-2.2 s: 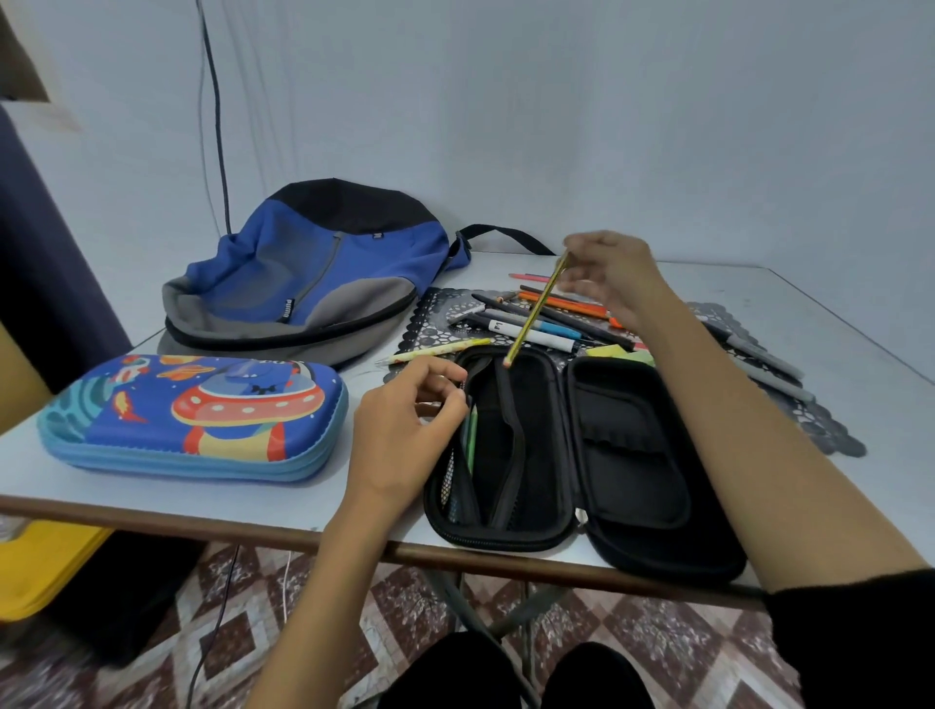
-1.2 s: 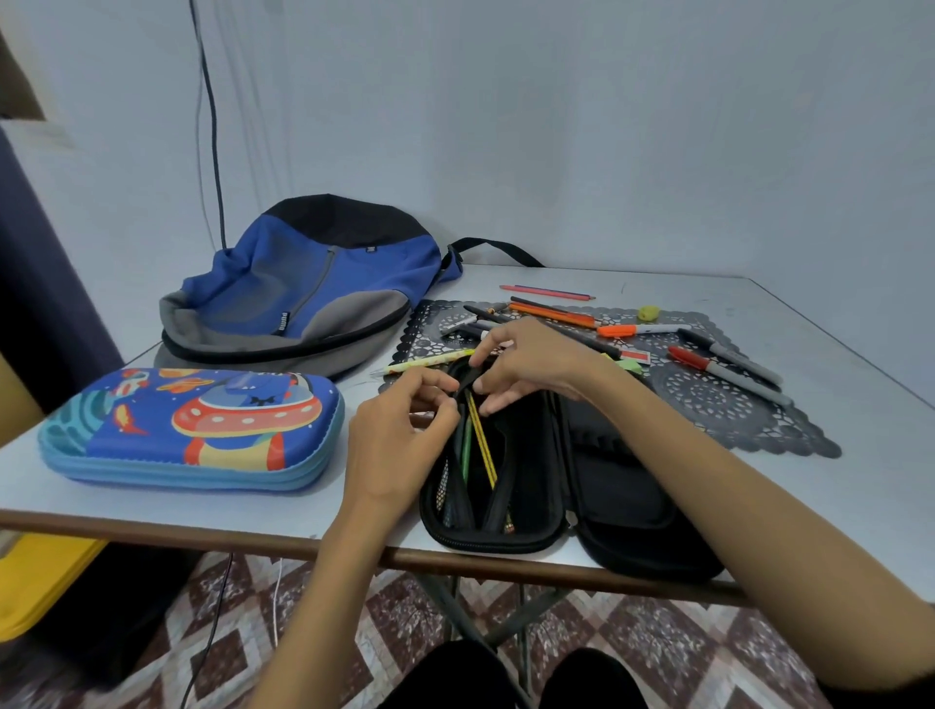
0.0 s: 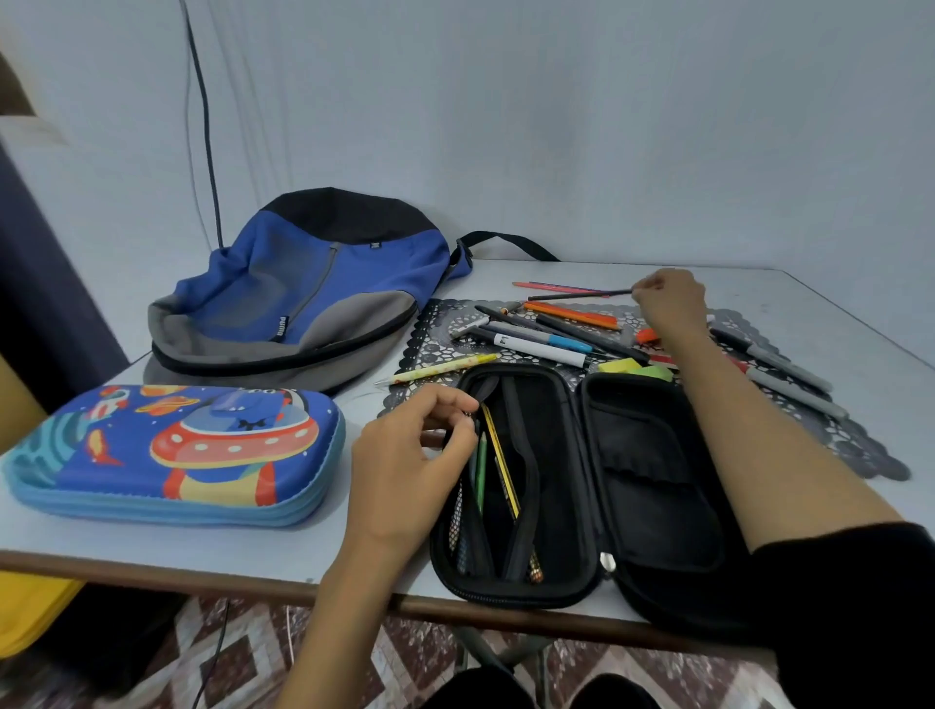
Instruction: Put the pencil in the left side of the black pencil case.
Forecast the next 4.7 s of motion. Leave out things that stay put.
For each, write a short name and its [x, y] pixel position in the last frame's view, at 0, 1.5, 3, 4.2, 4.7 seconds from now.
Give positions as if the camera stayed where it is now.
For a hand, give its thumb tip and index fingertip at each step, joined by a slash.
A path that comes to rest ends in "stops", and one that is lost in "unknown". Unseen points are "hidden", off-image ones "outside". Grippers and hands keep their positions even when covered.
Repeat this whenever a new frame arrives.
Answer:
thin black pencil: [581, 295] [487, 487] hidden hidden hidden
orange pencil: [568, 314] [568, 314] [579, 315] [568, 299] [495, 463]
left hand: [465, 420]/[479, 411] [465, 423]/[469, 394] stops
right hand: [646, 291]/[636, 292] [487, 439]/[486, 418] [629, 329]/[624, 318] [613, 261]/[618, 252] [492, 392]/[496, 400]

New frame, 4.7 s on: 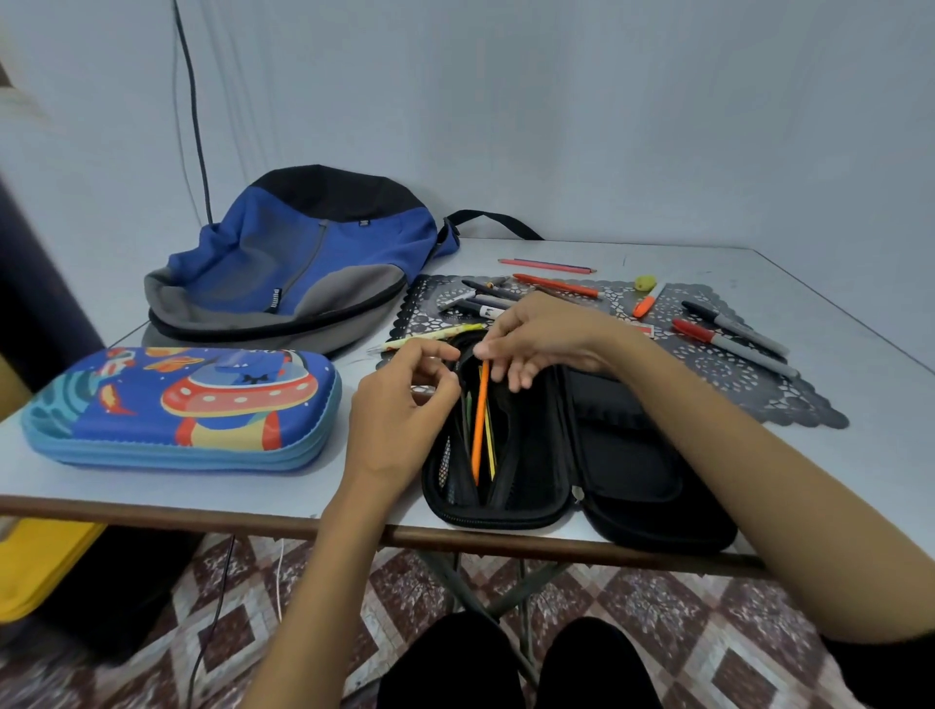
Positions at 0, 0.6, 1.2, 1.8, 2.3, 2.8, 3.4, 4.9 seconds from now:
pink and blue pencils: [546, 266] [546, 266] [546, 266] [546, 266] [543, 260] [542, 268] [545, 272] [490, 390]
right hand: [478, 354]/[482, 363] [480, 382]/[472, 363] [477, 382]/[483, 365] [578, 265]/[568, 260] [584, 271]/[578, 259] [588, 271]/[587, 271] [599, 279]/[592, 282] [495, 340]/[488, 334]

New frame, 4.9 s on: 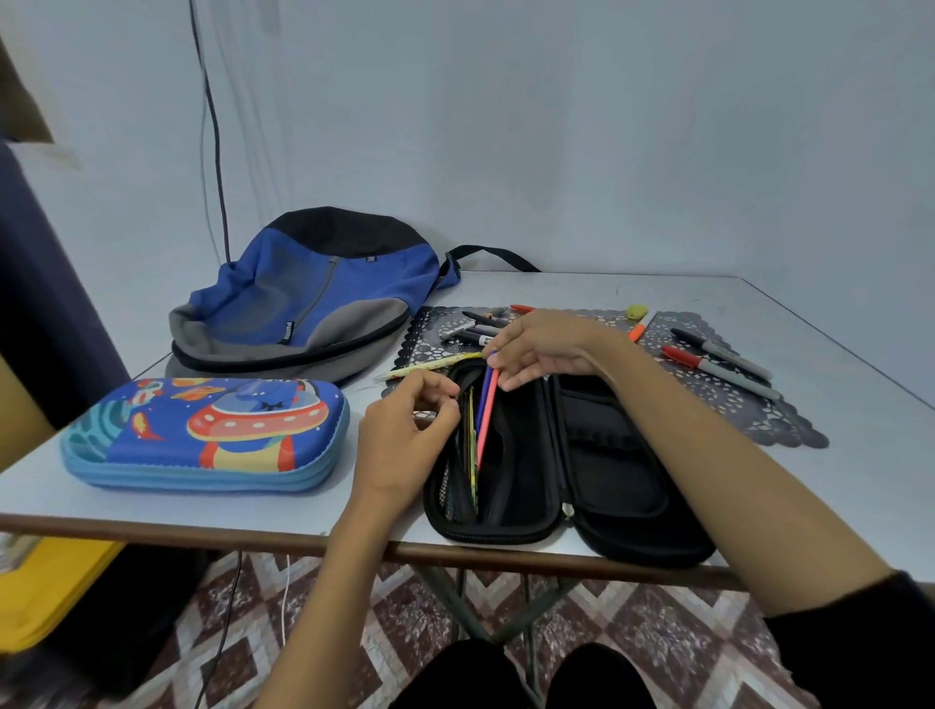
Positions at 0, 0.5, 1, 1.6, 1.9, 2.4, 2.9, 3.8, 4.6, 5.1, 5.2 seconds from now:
pink and blue pencils: [486, 414] [479, 452] [482, 460] [476, 470] [473, 470] [473, 470] [477, 458] [483, 464] stops
black marker: hidden hidden hidden hidden hidden hidden hidden [568, 309] [477, 450] stops
left hand: [454, 401]/[460, 393] [450, 401]/[457, 391] [453, 400]/[459, 393] [453, 402]/[460, 393] [453, 398]/[462, 388] [456, 398]/[464, 391] [454, 402]/[461, 392] [452, 400]/[460, 391] [450, 400]/[458, 390] [476, 415]/[484, 400] [475, 415]/[486, 400]
right hand: [492, 367]/[485, 362] [479, 395]/[471, 380] [484, 417]/[476, 394] [477, 438]/[467, 426] [478, 439]/[468, 425] [481, 439]/[470, 426] [484, 397]/[474, 389] [592, 325]/[588, 312] [470, 441]/[464, 370] [510, 448]/[452, 376] [511, 452]/[452, 380]

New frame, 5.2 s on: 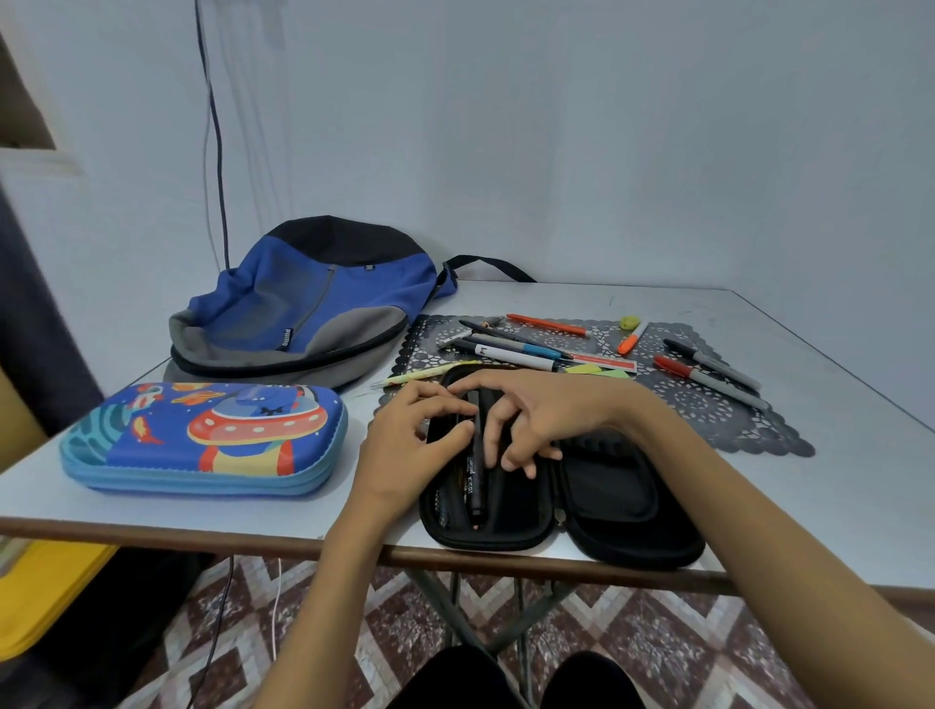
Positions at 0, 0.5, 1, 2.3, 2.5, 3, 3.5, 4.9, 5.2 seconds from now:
white marker with black cap: [505, 354] [505, 354] [505, 354] [505, 354] [505, 354] [505, 354] [505, 354] [477, 339] [469, 378]
left hand: [471, 422]/[482, 407] [472, 423]/[487, 406] [485, 430]/[480, 406] [477, 433]/[495, 434] [475, 434]/[492, 431] [455, 441]/[485, 450] [467, 421]/[482, 405] [453, 413]/[453, 369] [452, 413]/[455, 370]
right hand: [507, 458]/[449, 388] [511, 455]/[466, 416] [521, 454]/[486, 458] [499, 407]/[483, 406] [495, 406]/[481, 404] [498, 405]/[479, 403] [541, 344]/[519, 339] [474, 377]/[469, 267] [465, 383]/[452, 313]

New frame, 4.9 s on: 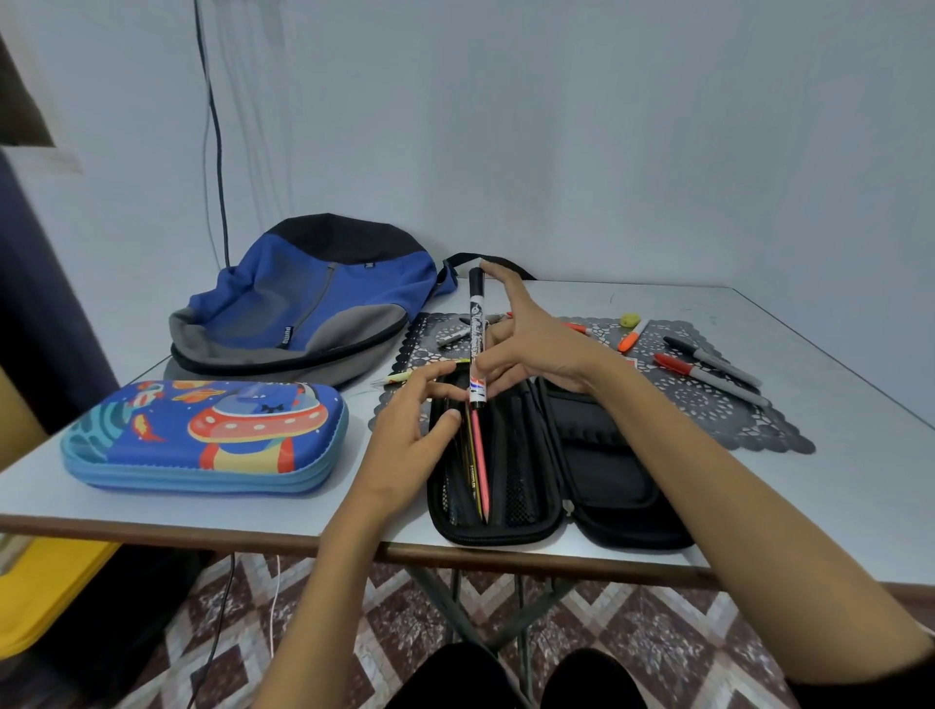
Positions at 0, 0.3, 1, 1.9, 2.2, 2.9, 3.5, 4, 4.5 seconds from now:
white marker with black cap: [478, 336] [470, 376] [499, 457] [511, 465] stops
slim dark gray pen: hidden hidden hidden hidden hidden [516, 334] [525, 332] [496, 359] [486, 446]
left hand: [454, 410]/[454, 366] [453, 411]/[456, 368] [471, 427]/[483, 425] [472, 435]/[499, 418] [461, 435]/[489, 404] [446, 431]/[478, 420] [445, 427]/[468, 414] [448, 423]/[467, 404] [447, 421]/[472, 406]
right hand: [475, 375]/[470, 264] [466, 380]/[453, 311] [484, 404]/[473, 393] [475, 396]/[464, 389] [479, 394]/[468, 391] [574, 350]/[565, 352] [574, 332]/[567, 332] [500, 299]/[501, 287] [464, 410]/[464, 400]

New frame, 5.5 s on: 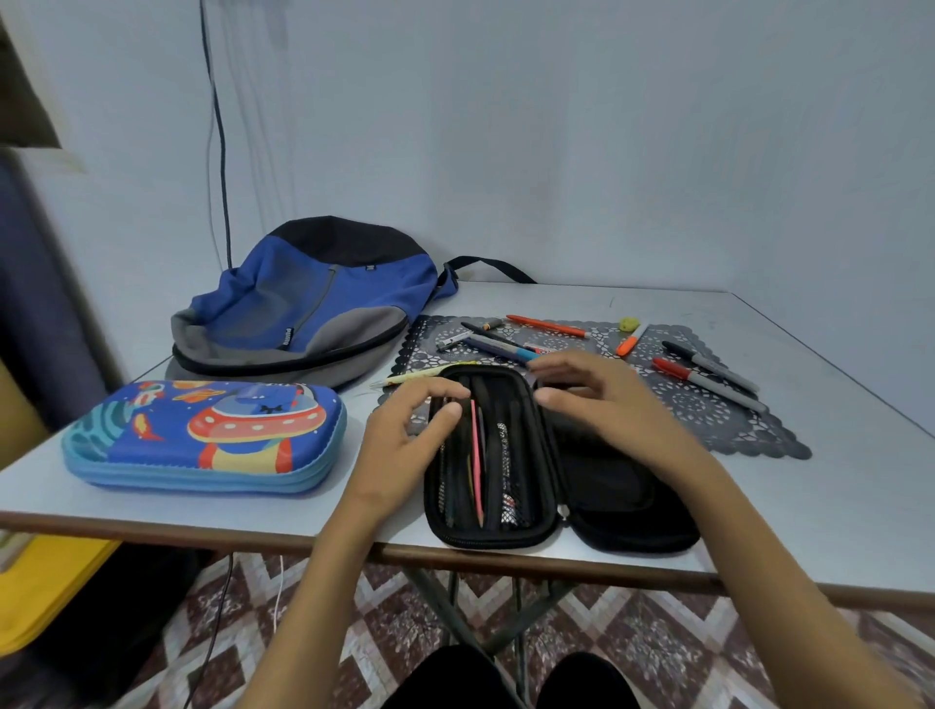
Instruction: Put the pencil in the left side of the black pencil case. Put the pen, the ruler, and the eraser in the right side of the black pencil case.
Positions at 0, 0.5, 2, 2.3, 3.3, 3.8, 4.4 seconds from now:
dark blue pen: [492, 351] [492, 351] [492, 351] [502, 349] [529, 398] [531, 443] [529, 445]
black pencil case: [551, 458] [538, 461] [501, 464] stops
left hand: [459, 410]/[467, 398] [492, 451]/[497, 403] [462, 434]/[470, 394] [460, 432]/[469, 391] [520, 453]/[514, 400] stops
right hand: [537, 394]/[527, 368] [595, 437]/[606, 395] [535, 360]/[536, 360] [526, 374]/[538, 375] [518, 366]/[526, 354] [509, 390]/[523, 393] [545, 347]/[519, 340]

